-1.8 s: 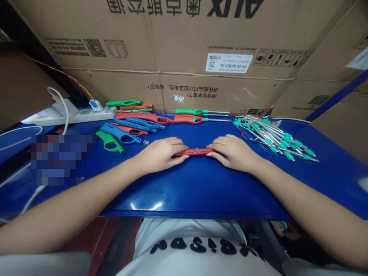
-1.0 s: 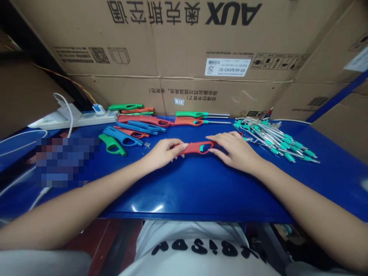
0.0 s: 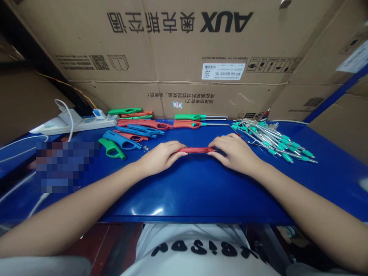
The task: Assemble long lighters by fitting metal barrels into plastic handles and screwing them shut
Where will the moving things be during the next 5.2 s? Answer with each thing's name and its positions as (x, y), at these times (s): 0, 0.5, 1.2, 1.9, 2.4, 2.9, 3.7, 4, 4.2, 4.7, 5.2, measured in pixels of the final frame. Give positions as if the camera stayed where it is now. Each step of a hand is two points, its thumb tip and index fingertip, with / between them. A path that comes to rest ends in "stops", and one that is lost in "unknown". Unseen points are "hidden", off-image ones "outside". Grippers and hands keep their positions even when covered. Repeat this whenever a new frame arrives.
red long lighter with teal collar: (201, 150) (200, 156) (201, 152) (199, 157) (199, 160) (200, 157) (206, 158) (208, 160) (212, 167) (200, 163) (210, 159)
small screwdriver with dark red handle: hidden hidden hidden hidden hidden hidden hidden (237, 123) (182, 141) (160, 147) (192, 125)
small silver screw: hidden hidden hidden hidden hidden hidden hidden hidden hidden (140, 157) (172, 140)
left hand: (187, 154)/(189, 152) (192, 160)/(196, 155) (189, 159)/(193, 153) (192, 160)/(193, 159) (192, 164)/(196, 161) (193, 163)/(197, 156) (184, 163)/(194, 152) (186, 167)/(195, 156) (192, 172)/(202, 164) (194, 171)/(201, 162) (196, 167)/(199, 157)
right hand: (209, 153)/(210, 150) (205, 158)/(208, 155) (209, 155)/(207, 153) (206, 159)/(205, 157) (208, 160)/(205, 160) (206, 160)/(205, 159) (244, 132)/(247, 135) (226, 124)/(228, 126) (182, 140)/(182, 140) (159, 147)/(158, 148) (195, 109)/(197, 119)

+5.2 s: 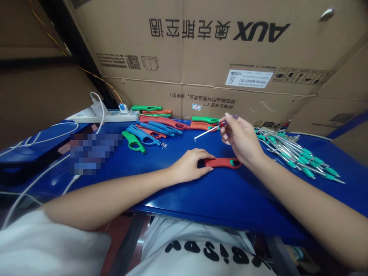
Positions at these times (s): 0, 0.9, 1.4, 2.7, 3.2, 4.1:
small screwdriver with dark red handle: (217, 127) (230, 139) (230, 148) (226, 144) (221, 146) (220, 152)
small silver screw: (195, 140) (210, 150) (217, 168) (215, 159) (216, 162) (218, 163)
left hand: (212, 169)/(216, 159) (214, 153)/(212, 154) (217, 173)/(216, 174) (211, 171)/(217, 160) (211, 171)/(212, 165) (212, 172)/(214, 166)
right hand: (223, 112)/(222, 123) (237, 126)/(235, 136) (228, 143)/(225, 145) (224, 146)/(222, 123) (220, 149)/(215, 126) (221, 147)/(213, 135)

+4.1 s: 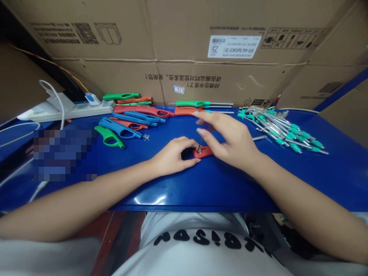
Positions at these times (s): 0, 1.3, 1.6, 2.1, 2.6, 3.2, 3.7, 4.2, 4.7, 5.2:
small screwdriver with dark red handle: (202, 139) (206, 133) (204, 133) (208, 132) (202, 136) (202, 135) (206, 137) (205, 138) (206, 140) (204, 142)
right hand: (202, 133)/(192, 119) (199, 134)/(195, 123) (203, 129)/(195, 119) (198, 134)/(199, 127) (203, 134)/(190, 122) (200, 137)/(188, 127) (199, 136)/(197, 134) (194, 139)/(190, 132) (195, 138)/(191, 131) (197, 141)/(192, 144)

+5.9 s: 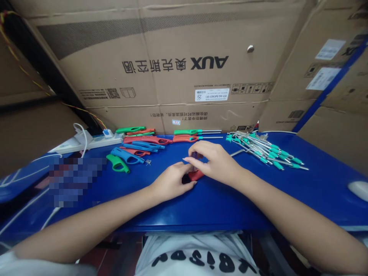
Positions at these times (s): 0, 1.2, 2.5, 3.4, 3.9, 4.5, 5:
red long lighter with teal collar: (200, 173) (191, 137) stops
small screwdriver with dark red handle: (196, 161) (250, 133) (242, 137) (235, 144) hidden hidden hidden
red plastic handle half: (151, 140) (151, 140) (151, 140) (151, 140) (151, 140) (158, 139) (180, 150)
left hand: (194, 182)/(194, 177) (178, 138)/(182, 135) (177, 138)/(178, 135) (182, 137)/(179, 136) (173, 133)/(170, 127) (156, 143)/(164, 138) (180, 158)/(189, 150)
right hand: (186, 160)/(189, 160) (241, 133)/(245, 135) (236, 136)/(236, 138) (231, 147)/(233, 146) (232, 144)/(234, 142) (231, 142)/(231, 140) (212, 157)/(208, 148)

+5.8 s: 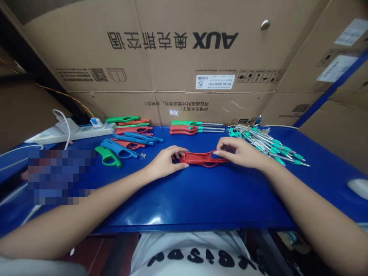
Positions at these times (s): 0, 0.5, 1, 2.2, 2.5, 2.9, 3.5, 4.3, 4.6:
red plastic handle half: (201, 157) (205, 177) (200, 173) (191, 167) (191, 167) (191, 167) (188, 164) stops
red plastic handle half: (202, 164) (198, 161) (199, 160) (186, 153) stops
metal barrel with teal collar and wires: hidden hidden hidden (256, 130) (261, 132) (265, 125) (228, 140) (211, 163) (217, 158)
left hand: (188, 166)/(189, 152) (192, 170)/(193, 161) (190, 180)/(190, 174) (181, 172)/(181, 167) (181, 171)/(182, 166) (180, 171)/(182, 166) (184, 162)/(185, 143) (188, 154)/(188, 154) (188, 157)/(189, 157)
right hand: (214, 154)/(219, 156) (219, 148)/(226, 153) (250, 140)/(251, 139) (253, 133)/(252, 131) (259, 138)/(258, 136) (257, 123)/(264, 128) (224, 142)/(226, 141) (210, 164)/(204, 166) (213, 160)/(213, 158)

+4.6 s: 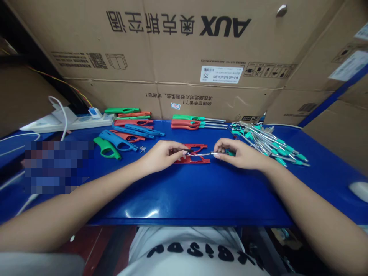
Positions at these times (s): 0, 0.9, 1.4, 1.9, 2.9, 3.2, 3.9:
red plastic handle half: (189, 160) (187, 160) (187, 160) (187, 160) (188, 166) stops
metal barrel with teal collar and wires: (219, 154) (214, 161) stops
left hand: (189, 152)/(190, 152) (185, 157)/(186, 157) (185, 157)/(186, 159) (183, 157)/(184, 161) (187, 171)/(199, 161) (188, 173)/(196, 165) (188, 170)/(197, 170)
right hand: (215, 156)/(215, 154) (211, 161)/(210, 164) (211, 161)/(212, 164) (212, 161)/(211, 164) (215, 162)/(215, 165) (214, 166)/(211, 165) (212, 170)/(207, 168)

